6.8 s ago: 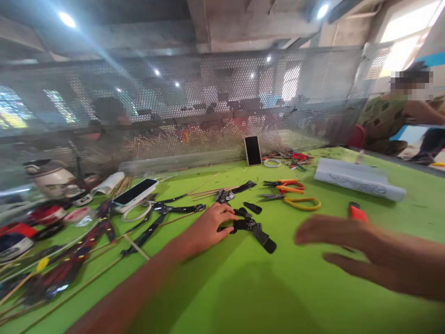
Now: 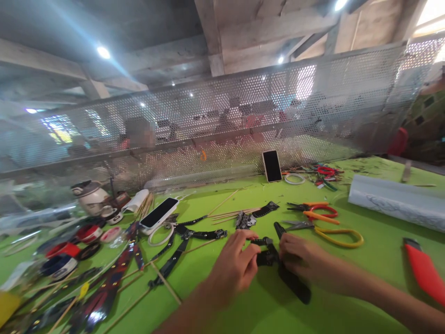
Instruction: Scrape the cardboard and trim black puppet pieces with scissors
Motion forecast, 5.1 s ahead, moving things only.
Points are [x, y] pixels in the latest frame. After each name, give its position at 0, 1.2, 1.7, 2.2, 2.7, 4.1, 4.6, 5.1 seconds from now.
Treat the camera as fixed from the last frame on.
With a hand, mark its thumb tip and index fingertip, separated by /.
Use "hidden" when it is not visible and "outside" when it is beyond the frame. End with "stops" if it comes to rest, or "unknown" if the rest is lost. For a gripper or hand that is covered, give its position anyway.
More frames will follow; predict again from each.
left hand: [254, 256]/[261, 254] [250, 254]/[256, 255] [250, 253]/[256, 253] [250, 253]/[256, 253] [249, 253]/[256, 253] [251, 253]/[254, 248] stops

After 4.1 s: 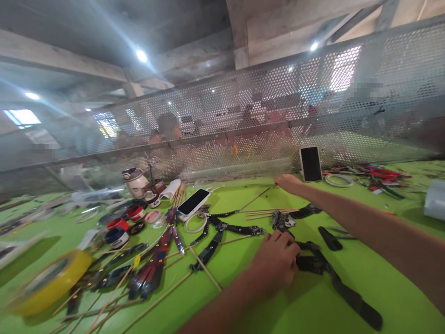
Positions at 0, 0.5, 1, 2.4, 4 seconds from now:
left hand: [295, 258]/[298, 253] [296, 259]/[298, 253] [297, 260]/[298, 253] [286, 250]/[288, 241] [288, 251]/[290, 242]

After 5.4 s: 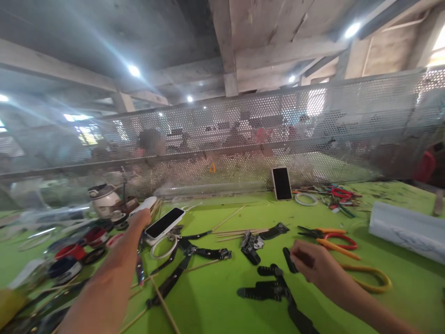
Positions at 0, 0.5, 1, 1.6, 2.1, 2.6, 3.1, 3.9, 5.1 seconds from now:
thin bamboo stick: hidden hidden hidden [241, 214] [256, 250] hidden hidden hidden hidden
right hand: [291, 257]/[296, 266] [291, 257]/[293, 266] [289, 256]/[298, 265] [289, 254]/[290, 258] [296, 250]/[298, 252] [285, 256]/[289, 260] [285, 253]/[287, 257] [279, 268]/[283, 271] [292, 273]/[300, 283]

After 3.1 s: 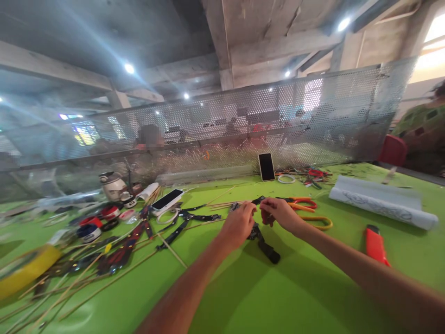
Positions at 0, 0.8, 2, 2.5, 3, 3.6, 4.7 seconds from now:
jointed black puppet figure: [262, 242] [262, 242] [262, 242] [262, 242] [255, 235] [256, 239] [257, 240]
thin bamboo stick: hidden hidden hidden hidden [231, 246] [228, 256] [228, 256]
left hand: [252, 215]/[258, 210] [254, 216]/[255, 217] [256, 218]/[257, 220] [260, 213]/[262, 215] [269, 253]/[272, 257] [267, 265]/[274, 270] [267, 264]/[273, 268]
right hand: [258, 206]/[261, 211] [252, 216]/[257, 220] [262, 219]/[267, 224] [267, 216]/[267, 222] [283, 252]/[290, 258] [281, 263]/[288, 269] [278, 262]/[283, 270]

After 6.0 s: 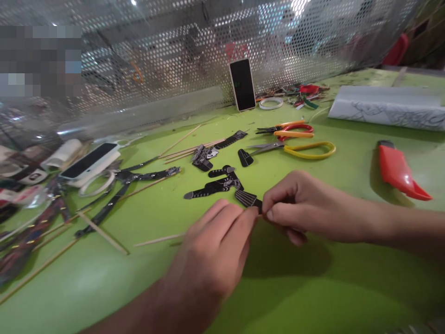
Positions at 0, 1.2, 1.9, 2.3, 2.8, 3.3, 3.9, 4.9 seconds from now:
left hand: [250, 226]/[265, 216] [250, 226]/[259, 235] [247, 233]/[259, 236] [249, 226]/[257, 233] [251, 228]/[261, 237] [252, 229]/[262, 245] [252, 230]/[262, 241] [252, 226]/[257, 240]
right hand: [273, 216]/[291, 235] [276, 219]/[297, 232] [275, 222]/[285, 237] [276, 220]/[287, 231] [276, 223]/[288, 237] [278, 224]/[292, 239] [275, 223]/[288, 238] [273, 221]/[280, 236]

